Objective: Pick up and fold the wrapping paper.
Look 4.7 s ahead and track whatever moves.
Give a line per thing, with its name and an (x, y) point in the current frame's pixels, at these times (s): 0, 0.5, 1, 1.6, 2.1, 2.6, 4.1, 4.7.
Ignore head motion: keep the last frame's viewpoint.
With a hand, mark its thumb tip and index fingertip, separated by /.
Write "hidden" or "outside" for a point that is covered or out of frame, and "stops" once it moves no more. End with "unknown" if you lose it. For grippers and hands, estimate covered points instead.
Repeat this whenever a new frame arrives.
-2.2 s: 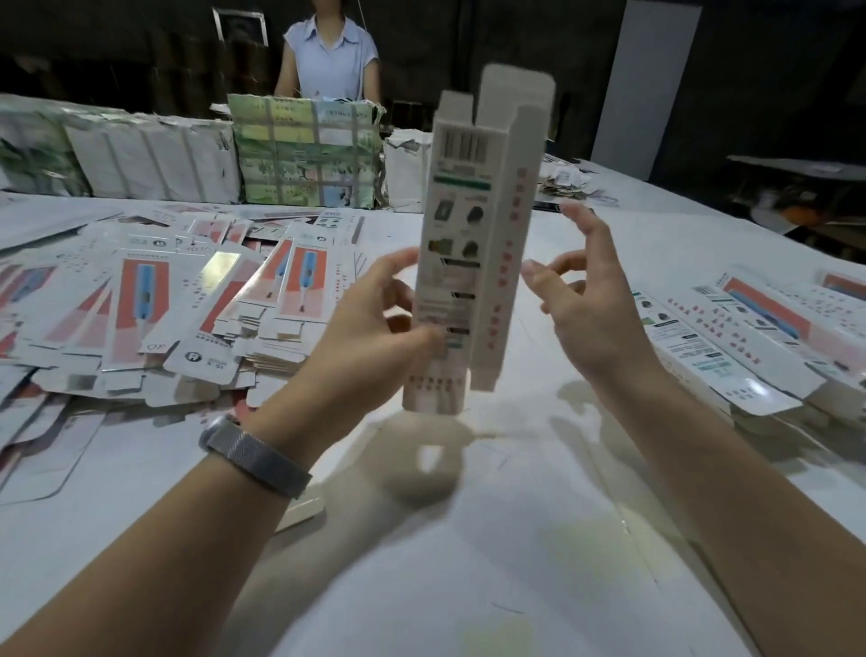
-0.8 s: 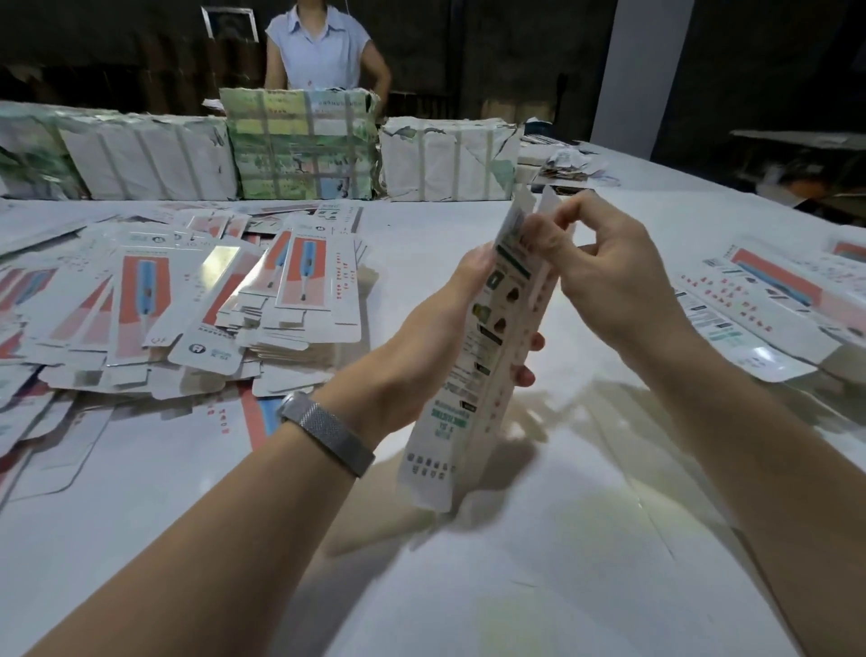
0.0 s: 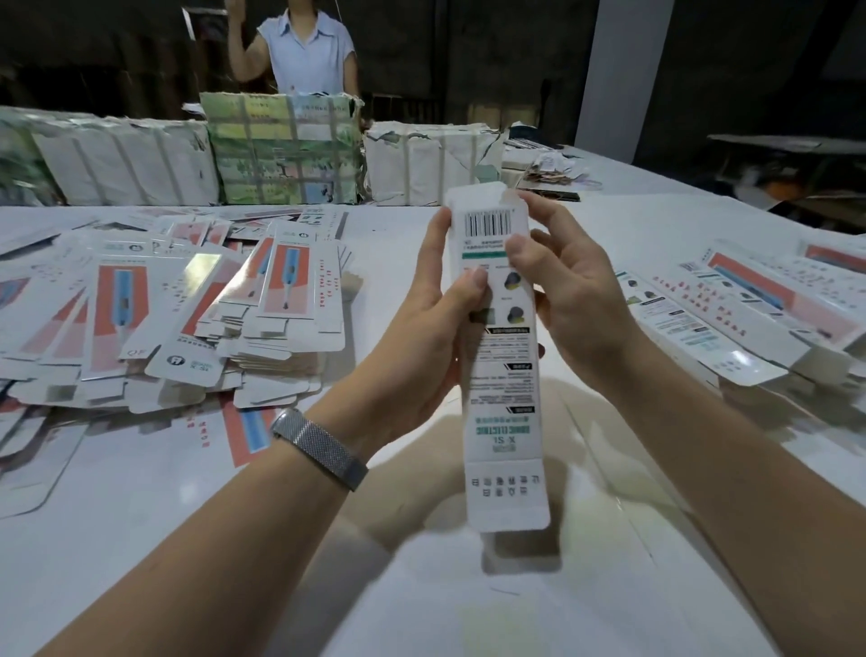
white printed toothbrush carton: (498, 359) (504, 384) (491, 401) (486, 410) (459, 406) (478, 331) (771, 278) (771, 278)
white printed toothbrush carton: (298, 284) (298, 284) (298, 284) (298, 284) (298, 284) (298, 284) (301, 274) (534, 272)
left hand: (481, 273)/(455, 200) (490, 282)/(488, 240) (496, 293)/(478, 221) (518, 309)/(493, 221) (483, 292)/(481, 244) (437, 232)/(415, 195) (334, 290)/(343, 258) (483, 376)/(495, 296)
right hand: (512, 232)/(500, 195) (521, 257)/(519, 232) (521, 237)/(520, 244) (529, 247)/(528, 261) (524, 231)/(493, 253) (461, 276)/(462, 212) (454, 301)/(447, 300) (556, 227)/(587, 155)

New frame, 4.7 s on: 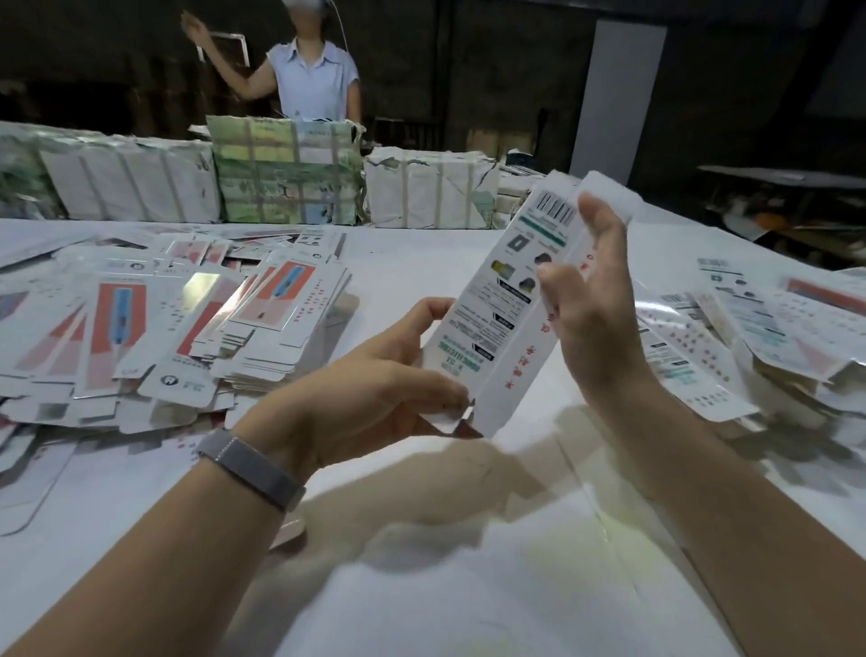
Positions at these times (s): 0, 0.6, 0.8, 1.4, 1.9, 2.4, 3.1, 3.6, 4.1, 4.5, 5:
white printed toothbrush carton: (521, 305) (443, 401) (438, 403) (464, 420) (456, 401) (457, 422) (466, 444) (461, 445) (456, 437) (456, 438) (525, 365)
left hand: (471, 404)/(485, 325) (428, 277)/(507, 309) (431, 284)/(507, 323) (479, 304)/(519, 374) (456, 283)/(460, 235) (453, 295)/(462, 273) (483, 291)/(481, 239) (485, 312)/(481, 248) (470, 305)/(480, 271) (468, 300)/(477, 276) (444, 269)/(435, 213)
right hand: (544, 261)/(574, 194) (469, 289)/(467, 249) (470, 294)/(471, 268) (494, 277)/(552, 305) (487, 273)/(474, 254) (488, 285)/(482, 252) (493, 286)/(486, 283) (506, 282)/(502, 293) (499, 274)/(485, 293) (508, 275)/(480, 288) (471, 311)/(484, 240)

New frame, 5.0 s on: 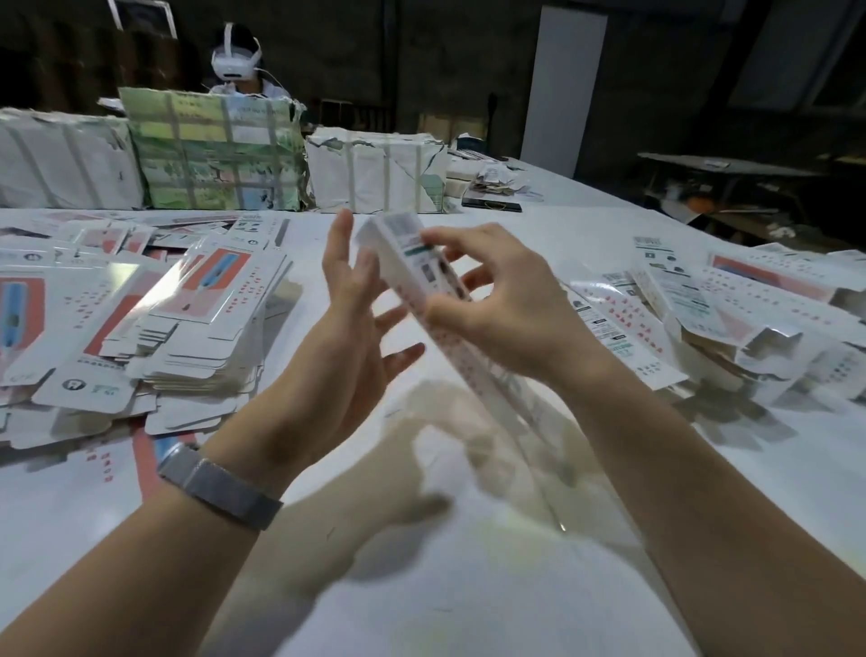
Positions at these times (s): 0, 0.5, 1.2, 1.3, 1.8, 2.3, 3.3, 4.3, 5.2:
white printed toothbrush carton: (467, 345) (597, 318) (557, 365) stops
white printed toothbrush carton: (214, 287) (214, 287) (238, 281) (241, 279) (441, 299) (398, 351) (392, 402) (399, 412) (404, 433)
left hand: (377, 248)/(368, 190) (360, 265)/(391, 264) (248, 320)/(260, 305) (260, 297)/(266, 289) (412, 351)/(409, 311) (419, 343)/(427, 259) (378, 279)/(433, 304) (399, 294)/(400, 249) (417, 301)/(398, 236)
right hand: (413, 293)/(425, 220) (568, 281)/(552, 260) (415, 325)/(411, 325) (413, 328)/(409, 328) (464, 238)/(481, 170) (432, 261)/(438, 195) (418, 273)/(431, 284) (433, 250)/(423, 244) (444, 248)/(441, 287)

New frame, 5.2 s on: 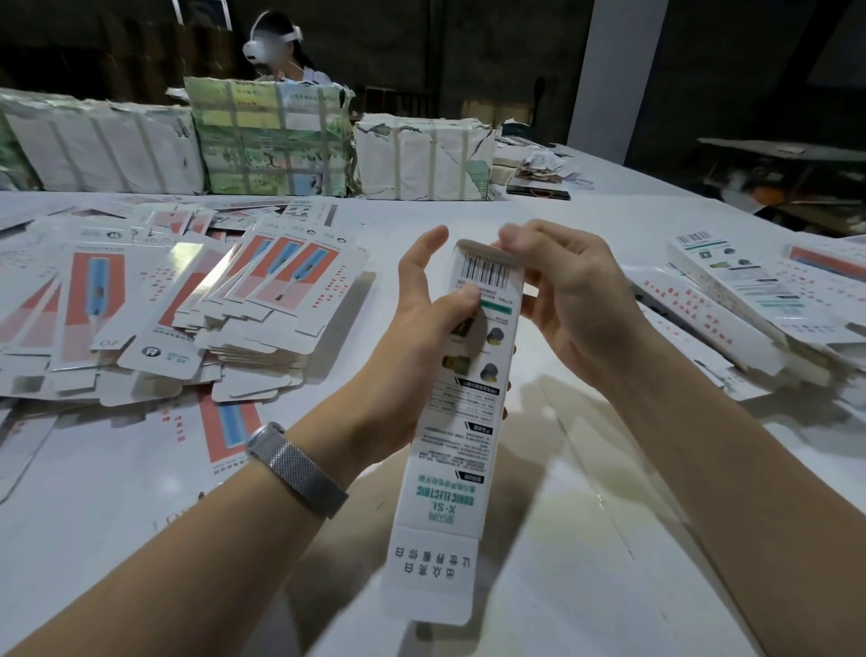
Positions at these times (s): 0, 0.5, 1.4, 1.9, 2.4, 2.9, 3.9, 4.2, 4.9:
white printed toothbrush carton: (460, 413) (457, 426) (457, 423) (519, 317) outside (800, 279) stops
white printed toothbrush carton: (306, 280) (306, 280) (306, 280) (306, 280) (306, 280) (306, 280) (486, 266) (466, 379) (447, 403)
left hand: (471, 284)/(454, 218) (489, 296)/(480, 227) (476, 279)/(483, 248) (454, 268)/(410, 181) (465, 278)/(484, 228) (387, 294)/(383, 254) (444, 334)/(446, 272) (471, 378)/(497, 272) (455, 264)/(523, 326)
right hand: (501, 230)/(496, 270) (503, 248)/(496, 264) (514, 241)/(481, 255) (452, 307)/(448, 228) (800, 266)/(792, 269) (441, 293)/(423, 288) (541, 232)/(575, 177) (490, 285)/(484, 207) (485, 265)/(511, 279)

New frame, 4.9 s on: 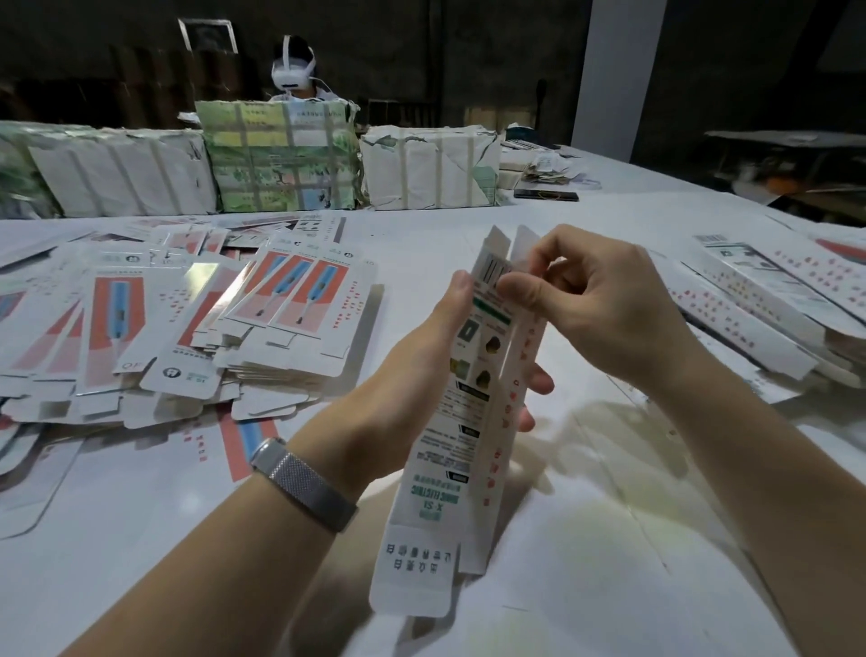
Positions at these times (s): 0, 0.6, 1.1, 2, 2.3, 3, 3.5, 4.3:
white printed toothbrush carton: (467, 413) (467, 408) (489, 395) (494, 431) (492, 447) (486, 448) (475, 436) (552, 319)
left hand: (471, 273)/(541, 332) (517, 277)/(560, 337) (491, 274)/(451, 199) (486, 282)/(474, 224) (520, 309)/(504, 250) (517, 320)/(509, 253) (493, 305)/(481, 255) (459, 247)/(424, 193)
right hand: (501, 273)/(527, 286) (535, 264)/(556, 295) (522, 249)/(530, 193) (521, 252)/(512, 262) (510, 274)/(502, 275) (526, 259)/(527, 284) (522, 249)/(483, 263) (501, 292)/(506, 216)

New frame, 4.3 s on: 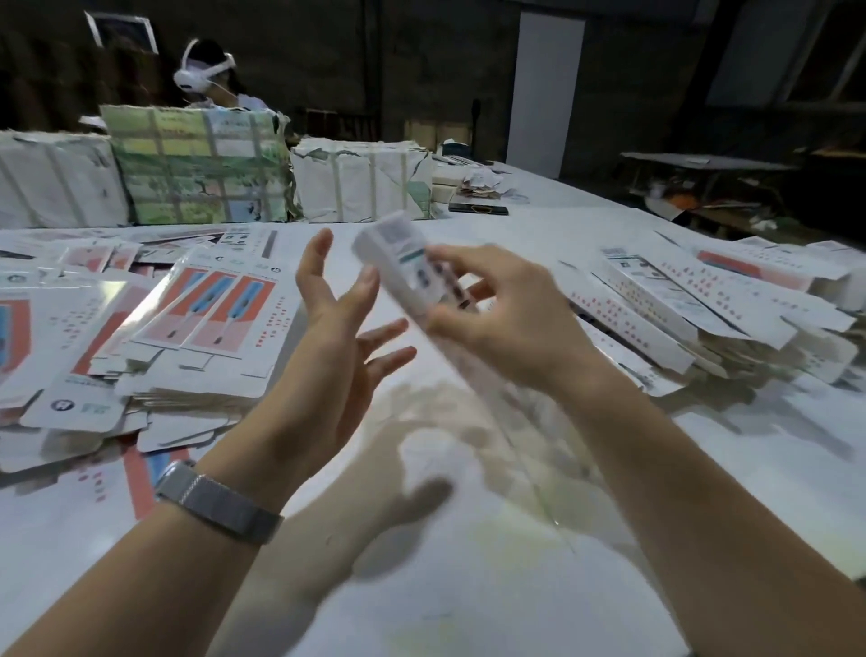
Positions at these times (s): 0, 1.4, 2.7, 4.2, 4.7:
white printed toothbrush carton: (460, 332) (698, 288) stops
white printed toothbrush carton: (244, 317) (378, 268) (415, 384) (407, 381) (408, 417)
left hand: (372, 265)/(338, 212) (332, 310)/(323, 249) (492, 336)/(432, 279) (416, 290)/(363, 228) (392, 298)/(374, 260)
right hand: (418, 306)/(423, 234) (422, 296)/(424, 257) (476, 257)/(492, 292) (415, 293)/(421, 226) (408, 316)/(398, 264)

